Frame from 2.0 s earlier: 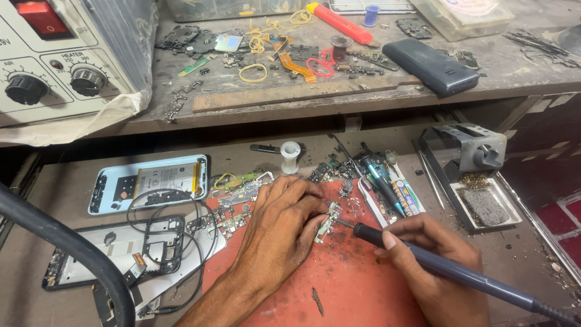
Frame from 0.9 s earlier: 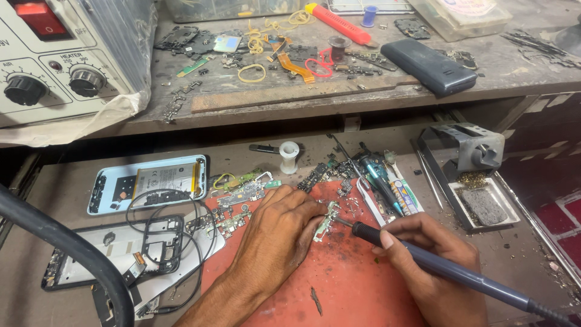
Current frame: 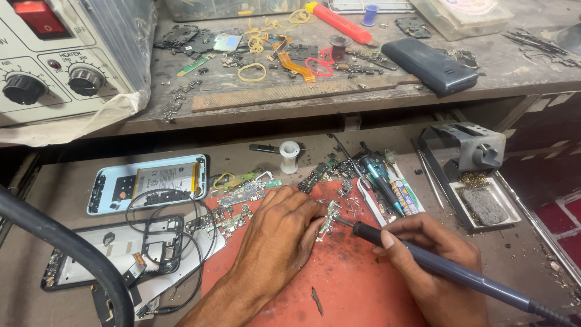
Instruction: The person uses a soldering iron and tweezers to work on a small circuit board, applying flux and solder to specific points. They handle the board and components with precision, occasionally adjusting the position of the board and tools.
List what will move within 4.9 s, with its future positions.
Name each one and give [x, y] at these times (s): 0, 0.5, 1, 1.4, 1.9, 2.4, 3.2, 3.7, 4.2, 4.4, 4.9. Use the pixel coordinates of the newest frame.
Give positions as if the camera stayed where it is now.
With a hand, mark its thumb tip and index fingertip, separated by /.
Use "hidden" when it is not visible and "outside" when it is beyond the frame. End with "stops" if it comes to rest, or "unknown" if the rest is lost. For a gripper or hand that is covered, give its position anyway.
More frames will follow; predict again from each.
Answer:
left hand: [322, 223]/[322, 212] [322, 223]/[320, 213] [322, 223]/[320, 214] [322, 224]/[320, 214] [322, 223]/[319, 216] [321, 222]/[319, 213] [320, 221]/[320, 214] [321, 221]/[319, 215] [306, 206]/[304, 198] [301, 204]/[300, 196] [297, 206]/[300, 200]

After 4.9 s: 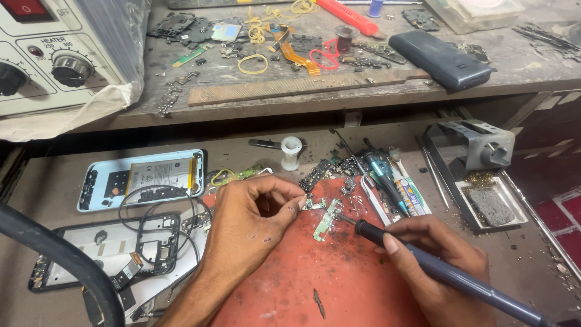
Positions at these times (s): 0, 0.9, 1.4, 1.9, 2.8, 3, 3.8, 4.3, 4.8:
blue soldering iron: [442, 270] [439, 270] [441, 270] [442, 270] [460, 233] [456, 202] [423, 175] [429, 178] [433, 179]
small circuit board with silver port: [313, 205] [308, 207] [306, 217] stops
left hand: [298, 204]/[302, 198] [298, 202]/[295, 198] [297, 205]/[296, 202] [295, 212]/[295, 213] [291, 212]/[300, 203] [291, 213]/[297, 207] [295, 213]/[299, 207] [294, 212]/[299, 210] [294, 214]/[297, 213]
right hand: [389, 242]/[390, 231] [390, 244]/[390, 232] [390, 243]/[392, 230] [392, 243]/[392, 231] [406, 230]/[406, 216] [407, 210]/[403, 196] [372, 183]/[368, 189] [379, 182]/[379, 184] [383, 181]/[381, 184]

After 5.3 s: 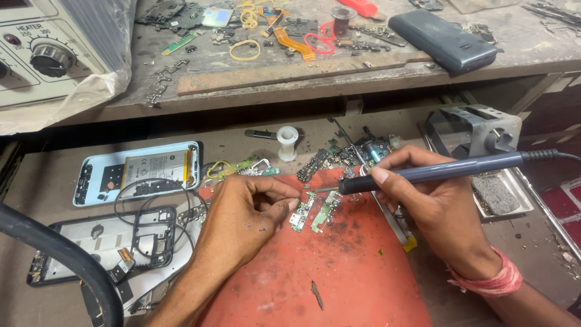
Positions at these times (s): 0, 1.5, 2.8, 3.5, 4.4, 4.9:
blue soldering iron: [429, 173] [410, 168] [398, 161] [396, 159] [385, 132] [379, 134]
left hand: [291, 206]/[297, 198] [291, 205]/[290, 201] [288, 206]/[282, 196] [289, 209]/[282, 197] [287, 206]/[279, 196] [286, 205]/[281, 192]
right hand: [378, 174]/[377, 176] [366, 180]/[364, 175] [364, 170]/[356, 173] [361, 172]/[355, 173] [358, 143]/[361, 150] [353, 146]/[356, 154]

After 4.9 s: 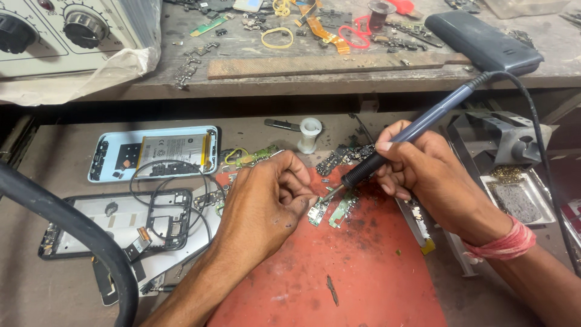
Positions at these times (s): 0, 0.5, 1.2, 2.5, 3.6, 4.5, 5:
right hand: [383, 144]/[384, 152] [383, 142]/[384, 152] [386, 139]/[386, 149] [383, 142]/[388, 147] [382, 143]/[385, 148] [381, 142]/[386, 148] [387, 139]/[390, 142]

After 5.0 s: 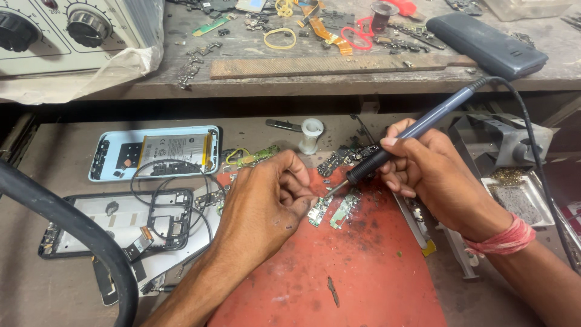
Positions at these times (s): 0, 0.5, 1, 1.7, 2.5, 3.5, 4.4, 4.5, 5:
left hand: [309, 199]/[302, 191] [308, 201]/[303, 189] [308, 199]/[301, 185] [304, 201]/[311, 190] [307, 200]/[312, 190] [309, 199]/[314, 186] stops

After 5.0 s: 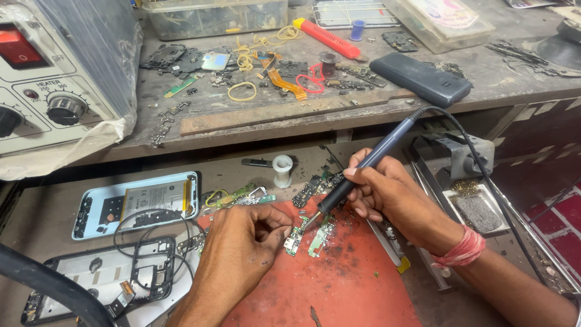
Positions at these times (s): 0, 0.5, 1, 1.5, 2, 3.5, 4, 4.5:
blue soldering iron: [369, 162] [370, 163] [370, 161] [373, 162] [432, 174] [474, 249] [466, 247] [465, 249]
narrow green circuit board: [320, 238] [320, 238] [320, 238] [320, 238] [320, 238] [322, 235] [319, 229] [298, 214]
small circuit board with silver port: [295, 238] [296, 239] [296, 239] [299, 240] [302, 241] [313, 237] stops
left hand: [284, 231]/[288, 218] [284, 231]/[290, 219] [285, 230]/[291, 216] [289, 231]/[289, 223] [289, 238]/[297, 219] [315, 264]/[301, 250] [305, 250]/[299, 242] [287, 229]/[285, 227]
right hand: [350, 171]/[352, 175] [351, 171]/[354, 173] [352, 171]/[355, 171] [354, 172]/[358, 170] [406, 178]/[402, 177] [437, 230]/[426, 218] [429, 231]/[419, 218] [427, 233]/[417, 219]

